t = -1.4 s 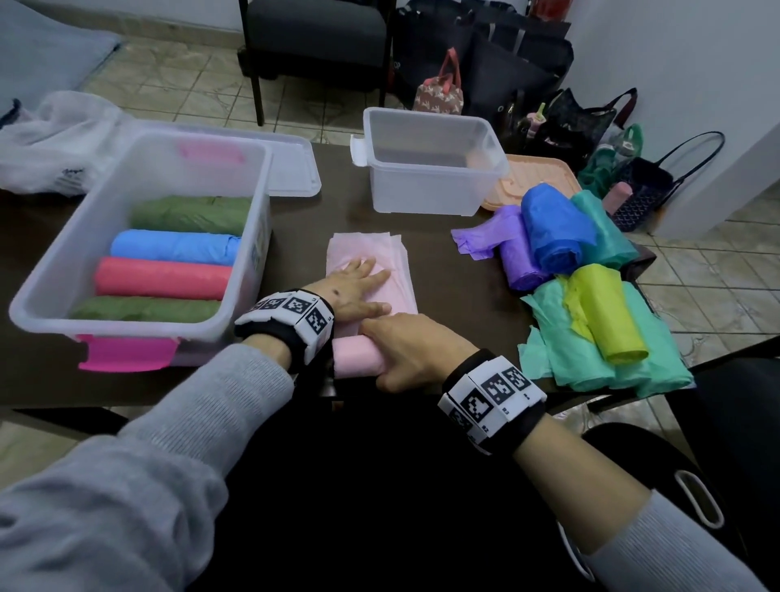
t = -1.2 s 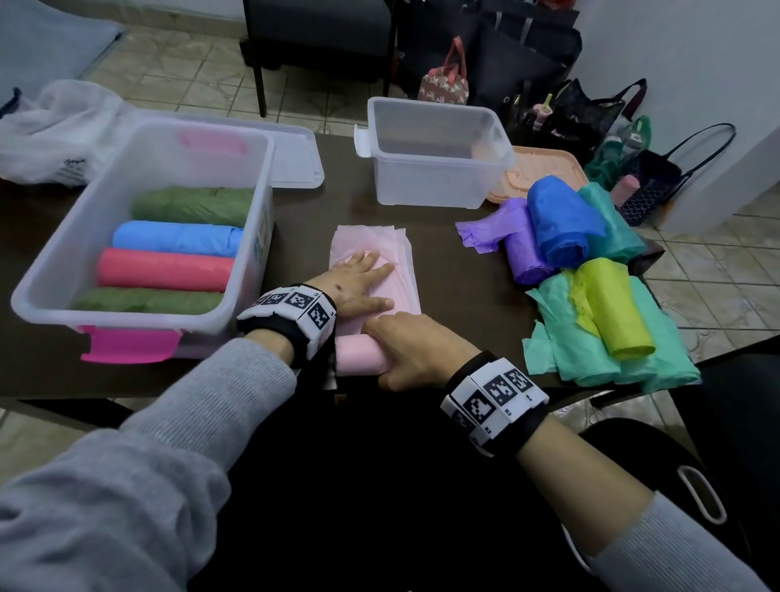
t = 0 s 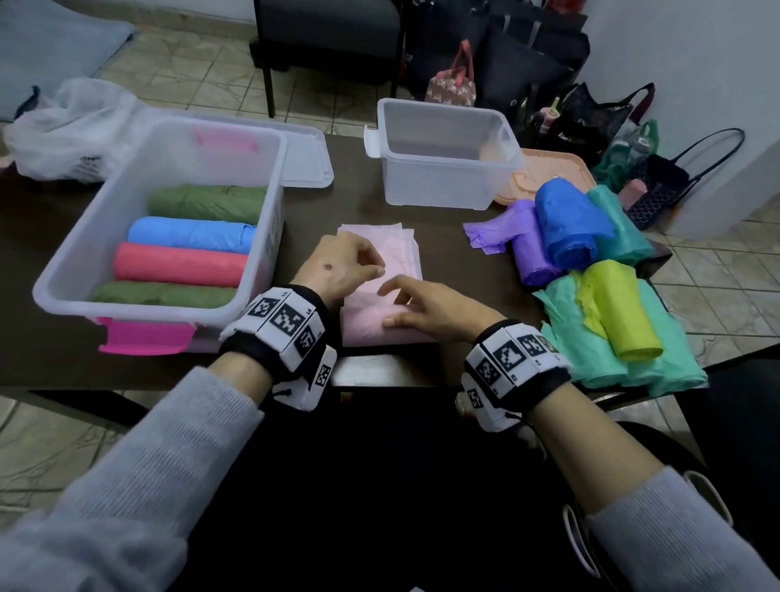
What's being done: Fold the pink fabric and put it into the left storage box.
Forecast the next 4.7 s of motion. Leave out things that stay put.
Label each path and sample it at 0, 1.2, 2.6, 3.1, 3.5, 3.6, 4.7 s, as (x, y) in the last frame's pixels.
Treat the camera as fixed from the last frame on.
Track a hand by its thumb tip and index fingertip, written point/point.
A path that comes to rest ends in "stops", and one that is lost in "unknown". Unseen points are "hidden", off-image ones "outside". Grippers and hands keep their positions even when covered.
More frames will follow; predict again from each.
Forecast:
pink fabric roll: (380, 305) (388, 316) (385, 306) (385, 315) (385, 313) (383, 312) (310, 151)
large clear storage box with pink latches: (174, 229) (174, 229) (174, 229) (174, 229) (174, 229) (174, 229) (195, 237)
left hand: (380, 268)/(383, 267) (376, 320)/(383, 299) (371, 317)/(383, 293) (361, 327)/(376, 298) (365, 316)/(376, 291) (365, 315)/(377, 291) (150, 164)/(134, 184)
right hand: (382, 322)/(380, 298) (392, 334)/(388, 317) (390, 333)/(386, 294) (381, 358)/(391, 283) (374, 339)/(394, 304) (373, 334)/(395, 305) (296, 167)/(324, 162)

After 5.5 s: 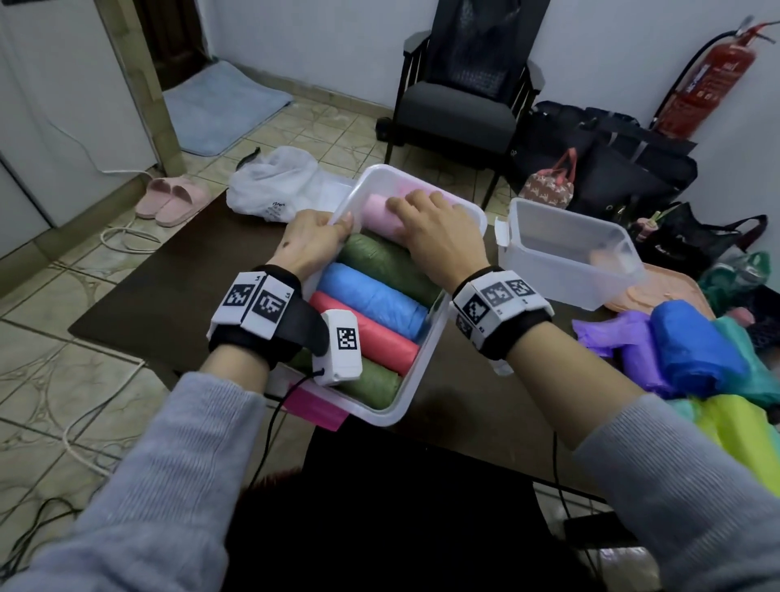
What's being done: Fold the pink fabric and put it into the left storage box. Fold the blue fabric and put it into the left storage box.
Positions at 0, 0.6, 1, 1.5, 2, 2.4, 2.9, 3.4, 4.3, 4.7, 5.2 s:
pink fabric roll: (392, 220) (399, 249) stops
dark blue fabric roll: (696, 348) (696, 348) (696, 348) (696, 348) (696, 348) (685, 335) (674, 327) (564, 343) (499, 335) (506, 351) (503, 369)
large clear storage box with pink latches: (372, 297) (373, 304) (378, 300) (371, 291) (351, 284) stops
left hand: (353, 212)/(341, 240) (360, 222)/(355, 242) (356, 228)/(331, 238) (359, 218)/(324, 219) (587, 248)/(567, 247) (538, 399)/(519, 360) (539, 398)/(525, 358) (541, 409)/(515, 352) (481, 307)/(455, 315) (497, 314)/(476, 309) (522, 314)/(473, 305)
right hand: (401, 223)/(394, 196) (438, 224)/(427, 193) (447, 267)/(439, 264) (442, 252)/(432, 261) (528, 289)/(527, 281) (683, 334)/(722, 329) (657, 339)/(697, 341) (547, 366)/(584, 358) (561, 344)/(534, 321) (548, 388)/(524, 352) (518, 433)/(509, 392)

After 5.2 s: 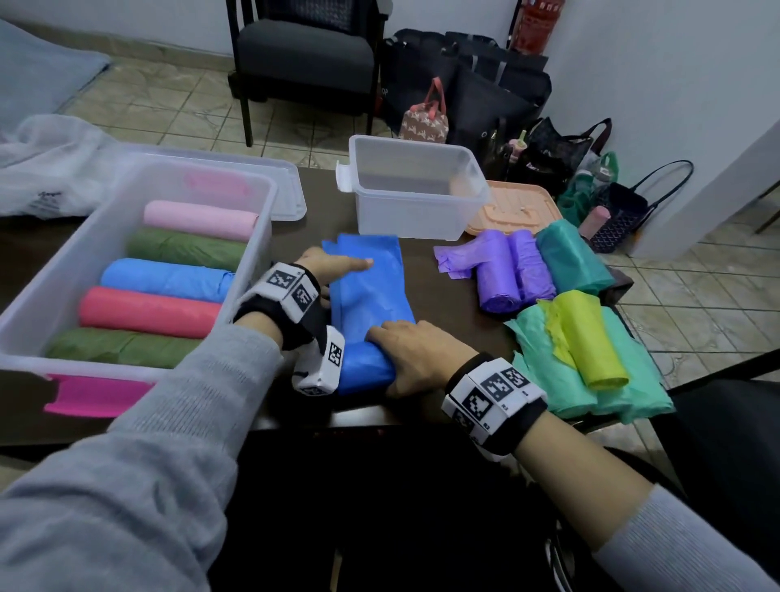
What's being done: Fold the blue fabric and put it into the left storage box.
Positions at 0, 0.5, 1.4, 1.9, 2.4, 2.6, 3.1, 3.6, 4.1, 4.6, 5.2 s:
dark blue fabric roll: (366, 323) (369, 328) (357, 337) (356, 337) (361, 323) (360, 327) (372, 326) (372, 331) (374, 327) (369, 347) (369, 334)
left hand: (372, 261)/(328, 263) (360, 270)/(333, 260) (383, 317)/(376, 274) (379, 315)/(375, 272) (349, 302)/(358, 304) (350, 341)/(365, 325) (358, 371)/(368, 328) (376, 362)/(372, 328) (371, 355)/(370, 327) (374, 348)/(372, 331) (363, 339)/(365, 325)
right hand: (385, 386)/(372, 347) (383, 402)/(364, 358) (370, 408)/(357, 374) (362, 410)/(353, 356) (361, 345)/(363, 335) (361, 329)/(359, 330) (388, 373)/(385, 365) (381, 366)/(383, 335) (386, 363)/(391, 341) (379, 379)/(383, 339) (375, 380)/(374, 321)

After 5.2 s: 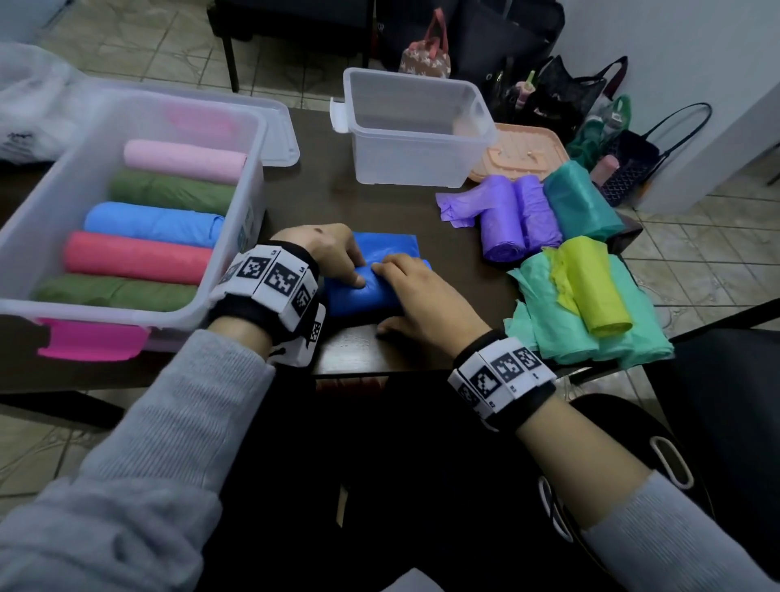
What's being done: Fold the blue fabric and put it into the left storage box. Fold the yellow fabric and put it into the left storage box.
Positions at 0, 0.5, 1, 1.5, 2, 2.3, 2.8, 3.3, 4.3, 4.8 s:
dark blue fabric roll: (369, 283) (369, 282) (369, 285) (367, 270) outside (40, 263) (51, 262) (100, 258) stops
yellow fabric roll: (590, 286) (590, 286) (590, 286) (590, 286) (590, 286) (590, 286) (590, 286) (590, 286) (561, 268) (412, 215)
left hand: (363, 288)/(365, 274) (364, 297)/(368, 268) (362, 298)/(369, 269) (367, 250)/(361, 205) outside outside/(40, 225) (33, 201)/(34, 214) (57, 153)/(22, 121) (412, 295)/(390, 259) (354, 238)/(387, 287)
right hand: (376, 328)/(374, 269) (364, 307)/(374, 283) (354, 322)/(381, 283) (361, 275)/(385, 276) (34, 202)/(117, 205) (77, 234)/(128, 237) (87, 272)/(79, 205) (212, 188)/(209, 156) (548, 267)/(591, 265) (413, 189)/(396, 204)

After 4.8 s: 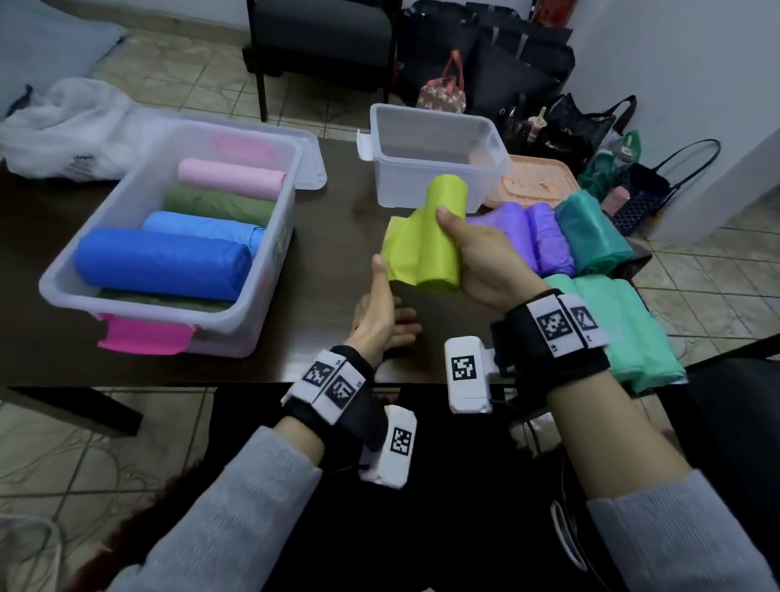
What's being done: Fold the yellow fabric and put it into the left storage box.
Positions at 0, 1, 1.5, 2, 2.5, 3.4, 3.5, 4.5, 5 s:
yellow fabric roll: (433, 236) (392, 275) (379, 304) (371, 311) (373, 313) (378, 290) (377, 291) (385, 289) (386, 298)
left hand: (379, 255)/(407, 303) (381, 218)/(373, 224) (410, 277)/(397, 248) (405, 288)/(402, 249) (405, 290)/(402, 249) (376, 337)/(377, 304) (376, 345)/(374, 301) (375, 332)/(377, 292) (380, 328)/(380, 298)
right hand: (436, 212)/(419, 226) (424, 329)/(402, 294) (408, 355)/(393, 324) (388, 369)/(372, 344) (381, 384)/(380, 340) (377, 323)/(383, 299) (378, 318)/(387, 306) (394, 314)/(394, 293) (403, 327)/(399, 309)

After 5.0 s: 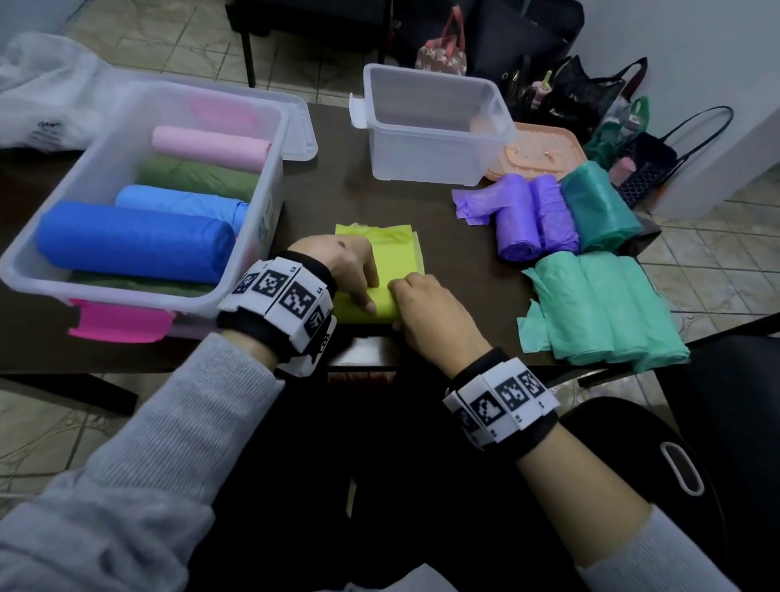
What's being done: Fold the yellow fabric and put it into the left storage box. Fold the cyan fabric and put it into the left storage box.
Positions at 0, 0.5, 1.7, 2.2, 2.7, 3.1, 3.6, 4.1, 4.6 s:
yellow fabric roll: (380, 278) (387, 276) (383, 285) (380, 285) (381, 245) (137, 111) (97, 184) (77, 193) (141, 197)
left hand: (374, 310)/(374, 277) (371, 296)/(377, 266) (366, 296)/(375, 262) (364, 291)/(377, 265) (394, 196)/(383, 160) (53, 154)/(55, 139) (1, 219)/(37, 212) (37, 201)/(37, 208) (299, 159)/(299, 125)
right hand: (398, 309)/(394, 289) (393, 290)/(394, 264) (383, 310)/(390, 274) (362, 317)/(392, 279) (370, 260)/(394, 245) (176, 158)/(215, 129) (110, 198)/(160, 180) (95, 242)/(131, 166) (326, 147)/(333, 127)

